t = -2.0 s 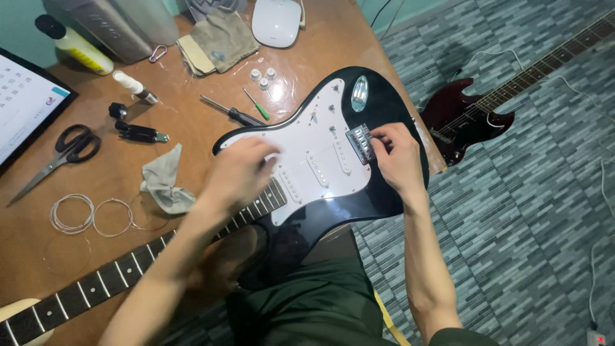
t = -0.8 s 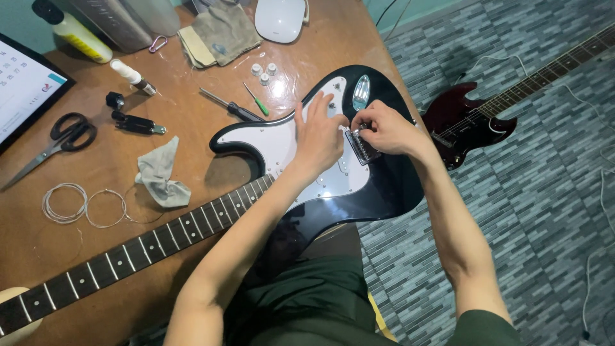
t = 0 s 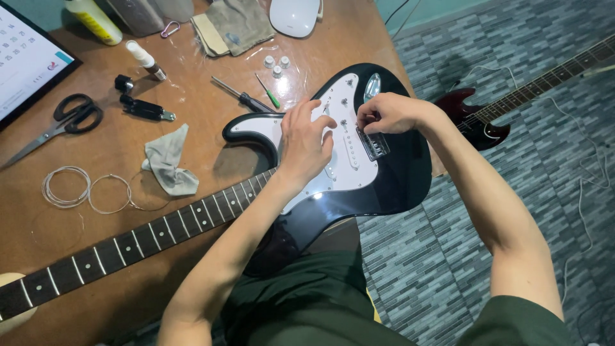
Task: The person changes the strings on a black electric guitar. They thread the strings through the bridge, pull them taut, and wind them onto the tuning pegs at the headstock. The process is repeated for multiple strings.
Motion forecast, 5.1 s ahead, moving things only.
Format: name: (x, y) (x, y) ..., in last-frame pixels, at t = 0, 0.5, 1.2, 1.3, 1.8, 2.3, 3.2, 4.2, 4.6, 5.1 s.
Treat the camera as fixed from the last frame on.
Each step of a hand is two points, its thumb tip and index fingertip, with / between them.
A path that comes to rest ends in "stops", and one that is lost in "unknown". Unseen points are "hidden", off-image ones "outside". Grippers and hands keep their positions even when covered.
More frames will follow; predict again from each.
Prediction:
thin steel guitar string: (200, 203) (200, 203) (197, 206) (197, 206) (194, 206) (217, 180) (167, 192) (165, 197) stops
left hand: (327, 134)/(332, 129) (323, 134)/(328, 129) (349, 129)/(356, 123) (355, 131)/(361, 126) (351, 143)/(354, 136) outside outside outside outside outside
right hand: (365, 129)/(362, 130) (368, 131)/(366, 130) (372, 131)/(370, 116) (373, 131)/(374, 115) (376, 150)/(379, 137) (345, 145)/(341, 132) (255, 182)/(252, 174) (252, 186)/(248, 177) stops

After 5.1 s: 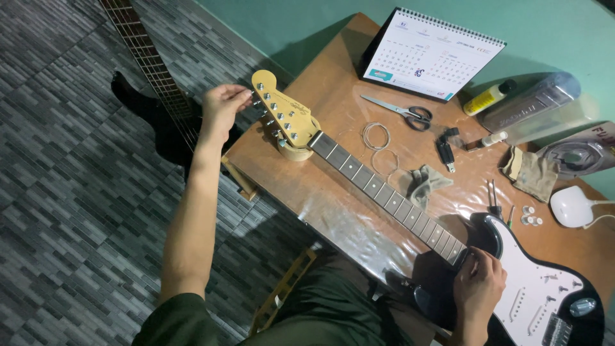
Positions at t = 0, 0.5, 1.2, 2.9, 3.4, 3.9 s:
thin steel guitar string: (398, 195) (393, 200) (401, 209) (392, 208) stops
left hand: (248, 95)/(248, 91) (241, 88)/(246, 99) (242, 92)/(234, 95) (220, 94)/(225, 93) unknown
right hand: (473, 259)/(469, 249) (469, 262)/(477, 252) (482, 292)/(495, 288) (486, 335)/(489, 329) outside (505, 296)/(533, 286)

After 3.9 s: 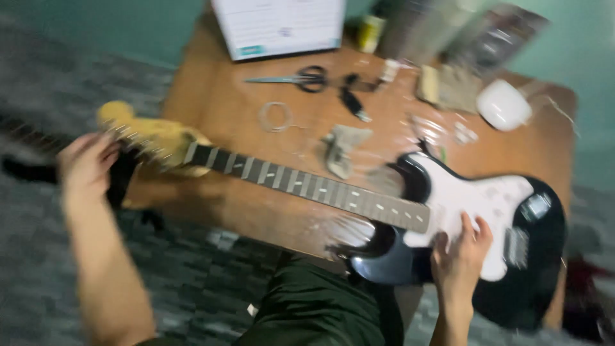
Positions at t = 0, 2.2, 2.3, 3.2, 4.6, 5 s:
thin steel guitar string: (322, 180) (322, 180) (322, 180) (322, 180) (360, 187) (363, 187)
right hand: (442, 234)/(464, 215) (497, 262)/(516, 259) (500, 262)/(518, 260) (470, 234)/(485, 225) (133, 129)/(128, 123) (131, 130)/(126, 124)

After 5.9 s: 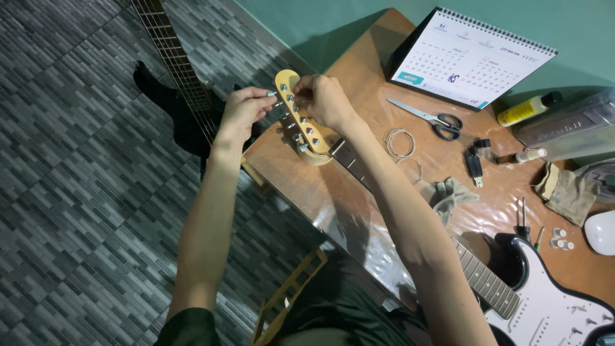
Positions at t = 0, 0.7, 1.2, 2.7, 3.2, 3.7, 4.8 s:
thin steel guitar string: (456, 242) (454, 240) (453, 239) (440, 224) (449, 232) (458, 230) (472, 257)
chrome tuning peg: (272, 94) (271, 93) (269, 94) (285, 91) stops
left hand: (276, 99)/(269, 94) (275, 98)/(272, 93) (277, 98)/(271, 93) (310, 111)/(314, 106) (315, 110)/(313, 104) (339, 171)/(332, 173) outside
right hand: (294, 101)/(293, 94) (295, 100)/(294, 93) (294, 102)/(293, 95) (326, 131)/(324, 125) (348, 131)/(349, 121) (391, 286)/(389, 278) outside

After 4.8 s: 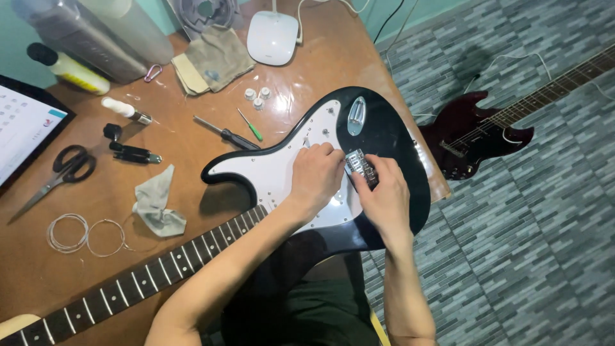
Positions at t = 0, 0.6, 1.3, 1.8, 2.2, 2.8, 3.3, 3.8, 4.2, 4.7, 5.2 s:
thin steel guitar string: (187, 244) (189, 242) (189, 242) (192, 235) (132, 262) (145, 280) (127, 281) (129, 287) (133, 277) (134, 276) (127, 275)
left hand: (341, 162)/(342, 158) (340, 160)/(343, 158) (336, 161)/(341, 163) (296, 201)/(299, 194) outside outside outside outside outside outside outside
right hand: (357, 174)/(367, 157) (355, 178)/(365, 158) (356, 173)/(365, 158) (315, 186)/(310, 171) (225, 211)/(217, 208) outside outside outside outside outside outside

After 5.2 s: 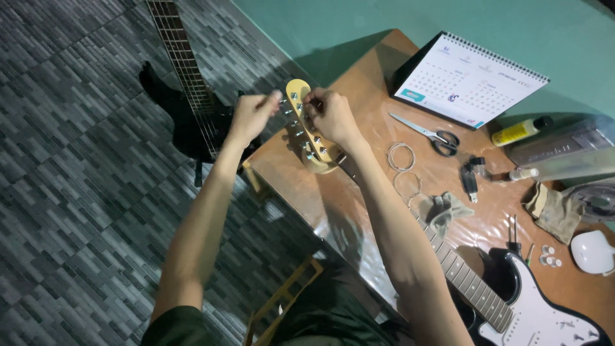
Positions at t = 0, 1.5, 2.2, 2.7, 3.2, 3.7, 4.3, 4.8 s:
thin steel guitar string: (430, 231) (438, 237) (460, 256) (406, 205) (425, 222) (466, 246) (481, 268) (504, 277)
right hand: (306, 107)/(304, 102) (305, 106)/(303, 103) (325, 121)/(324, 115) (354, 152)/(354, 146) (374, 169)/(372, 162) (502, 314)/(501, 310) outside outside

